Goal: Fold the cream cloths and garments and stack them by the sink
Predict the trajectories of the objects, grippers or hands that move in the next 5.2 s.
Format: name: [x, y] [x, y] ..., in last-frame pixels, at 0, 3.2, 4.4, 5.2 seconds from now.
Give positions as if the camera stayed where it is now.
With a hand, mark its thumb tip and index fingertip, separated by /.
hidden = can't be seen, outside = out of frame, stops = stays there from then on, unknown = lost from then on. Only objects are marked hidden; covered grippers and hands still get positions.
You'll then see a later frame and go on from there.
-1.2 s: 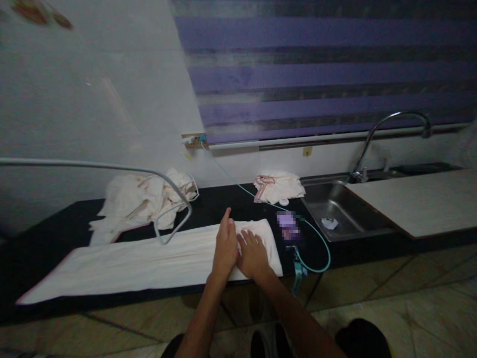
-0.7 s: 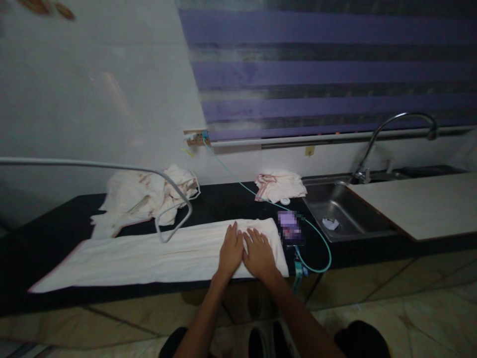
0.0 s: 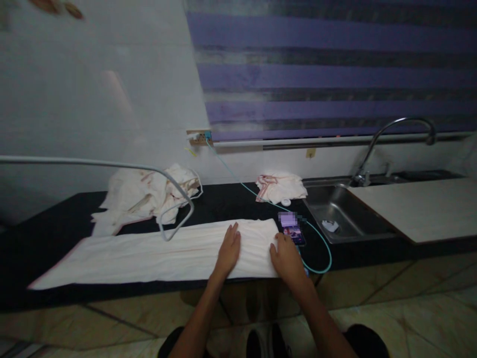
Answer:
cream cloth with pink trim: [171, 254] [177, 253] [195, 251] [192, 253]
left hand: [238, 232]/[237, 225] [208, 226]/[207, 221] [221, 225]/[222, 214] [233, 233]/[234, 226]
right hand: [276, 247]/[276, 240] [211, 268]/[219, 248] [235, 265]/[242, 243] [263, 246]/[261, 238]

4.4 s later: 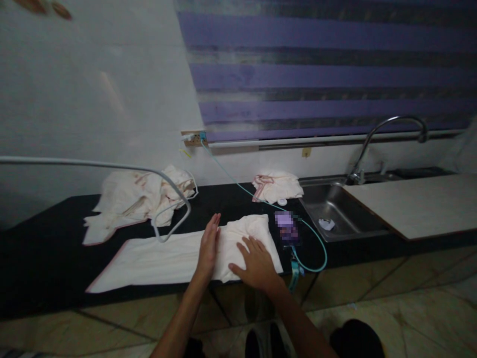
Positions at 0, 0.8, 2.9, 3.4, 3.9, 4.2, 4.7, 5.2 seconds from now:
cream cloth with pink trim: [190, 255] [187, 257] [201, 253] [203, 251] [200, 254] [196, 255] [193, 263] [215, 266]
left hand: [216, 227]/[218, 216] [229, 234]/[230, 227] unknown
right hand: [231, 268]/[238, 245] [259, 247]/[257, 239] [213, 226]/[227, 217] [204, 249]/[210, 233] [194, 262]/[206, 237] [195, 271]/[205, 244] [204, 280]/[206, 251] [224, 249]/[223, 239]

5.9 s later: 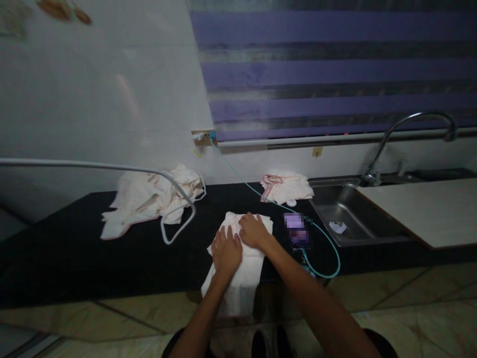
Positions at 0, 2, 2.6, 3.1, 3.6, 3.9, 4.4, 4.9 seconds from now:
left hand: [236, 237]/[230, 227] [224, 225]/[223, 224] [231, 227]/[227, 245] [229, 226]/[221, 242] stops
right hand: [240, 232]/[236, 224] [246, 228]/[246, 233] [244, 222]/[246, 233] [243, 223]/[246, 235] [244, 222]/[247, 234] [250, 217]/[248, 231] [252, 216]/[253, 232] [252, 215]/[256, 233]

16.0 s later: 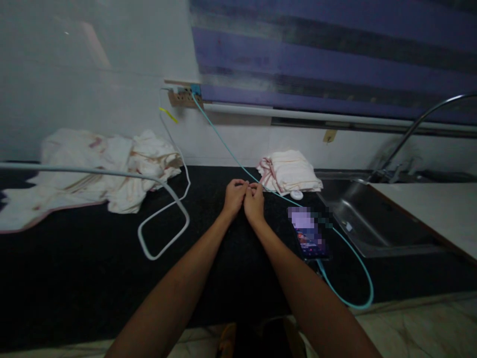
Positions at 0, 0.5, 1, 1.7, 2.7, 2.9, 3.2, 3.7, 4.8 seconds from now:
right hand: [249, 189]/[249, 187] [250, 189]/[249, 189] [250, 189]/[248, 185] [250, 188]/[247, 184] [250, 189]/[247, 187] [249, 189]/[247, 187] [248, 190]/[246, 188] [246, 191]/[242, 191] [246, 192]/[242, 194]

